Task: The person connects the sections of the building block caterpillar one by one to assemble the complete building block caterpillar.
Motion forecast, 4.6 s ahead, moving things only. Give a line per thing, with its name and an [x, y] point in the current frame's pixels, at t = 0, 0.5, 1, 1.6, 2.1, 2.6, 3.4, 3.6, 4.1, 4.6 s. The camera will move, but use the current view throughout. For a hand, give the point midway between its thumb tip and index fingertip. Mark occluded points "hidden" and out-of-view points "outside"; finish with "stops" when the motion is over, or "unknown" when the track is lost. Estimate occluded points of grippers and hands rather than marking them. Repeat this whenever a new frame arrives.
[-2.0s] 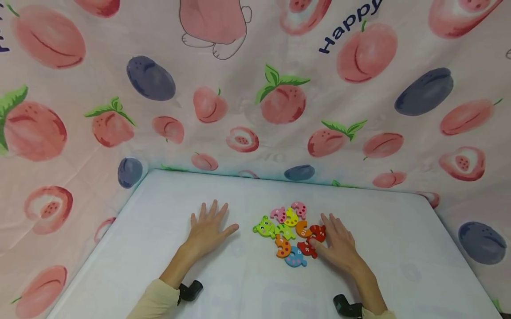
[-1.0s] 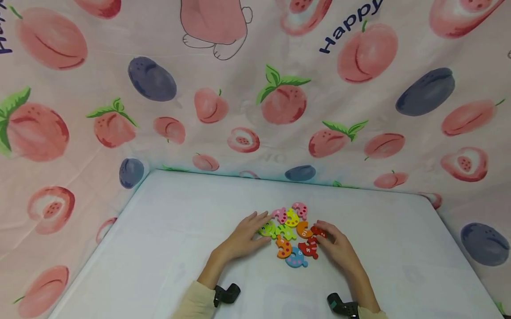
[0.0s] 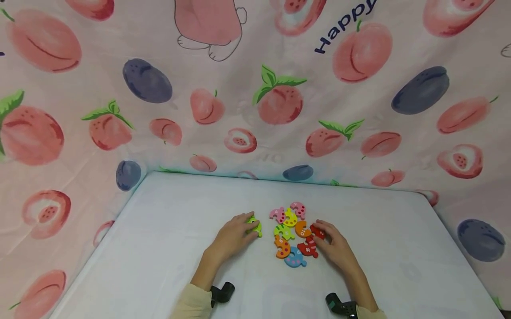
green caterpillar head block: [255, 226] [245, 225] [242, 225] stops
red caterpillar body block: [318, 232] [317, 232] [317, 232] [318, 231] [315, 229] [290, 222] [252, 232] stops
left hand: [261, 228] [252, 225] [250, 225] [250, 225] [250, 224] [248, 223] stops
right hand: [313, 230] [314, 230] [315, 231] [315, 230] [313, 228] [286, 220] [248, 229] stops

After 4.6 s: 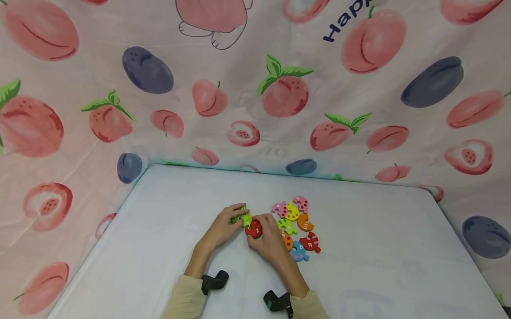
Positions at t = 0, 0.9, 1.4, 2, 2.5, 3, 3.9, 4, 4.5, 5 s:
right hand: [251, 227] [251, 226] [253, 223] [252, 224] [252, 224] [252, 224] [273, 232] [279, 235] [280, 240] [279, 240]

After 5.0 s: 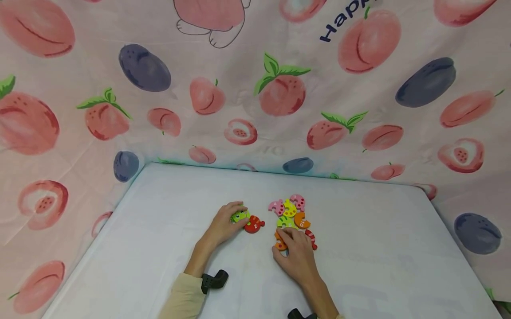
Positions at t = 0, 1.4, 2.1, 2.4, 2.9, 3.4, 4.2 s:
green caterpillar head block: [240, 215] [241, 213] [236, 209] [236, 210] [236, 210] [236, 211] [228, 208]
red caterpillar body block: [253, 224] [253, 225] [246, 222] [245, 221] [244, 220] [244, 220] [234, 217]
orange dotted caterpillar block: [281, 240] [280, 239] [279, 236] [279, 236] [282, 230] [273, 229] [246, 218]
right hand: [276, 238] [275, 237] [273, 235] [273, 234] [277, 230] [269, 229] [242, 217]

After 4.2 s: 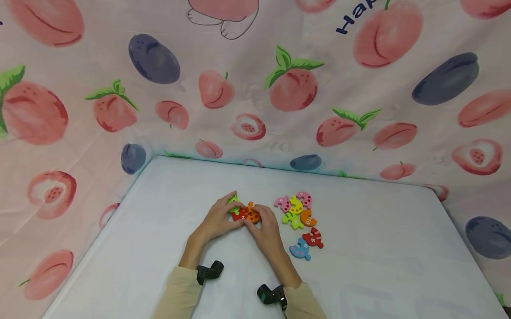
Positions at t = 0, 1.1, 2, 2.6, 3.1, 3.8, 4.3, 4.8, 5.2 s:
pink dotted caterpillar block: [283, 203] [283, 203] [283, 203] [283, 203] [283, 203] [281, 203] [271, 207] stops
yellow dotted caterpillar block: [295, 206] [295, 206] [295, 206] [295, 206] [295, 206] [295, 204] [282, 210] [281, 209] [285, 206]
right hand: [248, 214] [250, 216] [250, 217] [252, 217] [264, 211] [278, 210] [271, 212] stops

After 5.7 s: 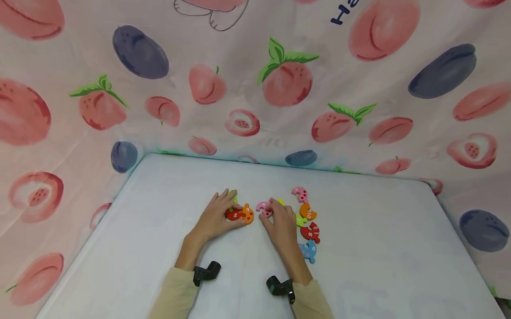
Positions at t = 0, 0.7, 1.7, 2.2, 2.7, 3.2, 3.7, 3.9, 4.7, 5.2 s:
pink dotted caterpillar block: [264, 208] [264, 209] [261, 209] [255, 211] stops

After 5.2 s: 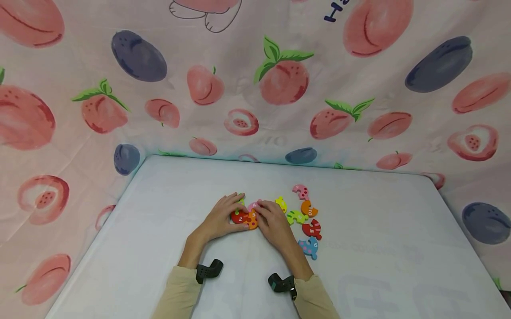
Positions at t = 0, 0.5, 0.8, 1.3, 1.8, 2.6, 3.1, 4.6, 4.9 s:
right hand: [256, 211] [269, 216] [288, 220] [309, 227] [311, 231] [310, 233] [304, 226] [293, 221] [295, 222]

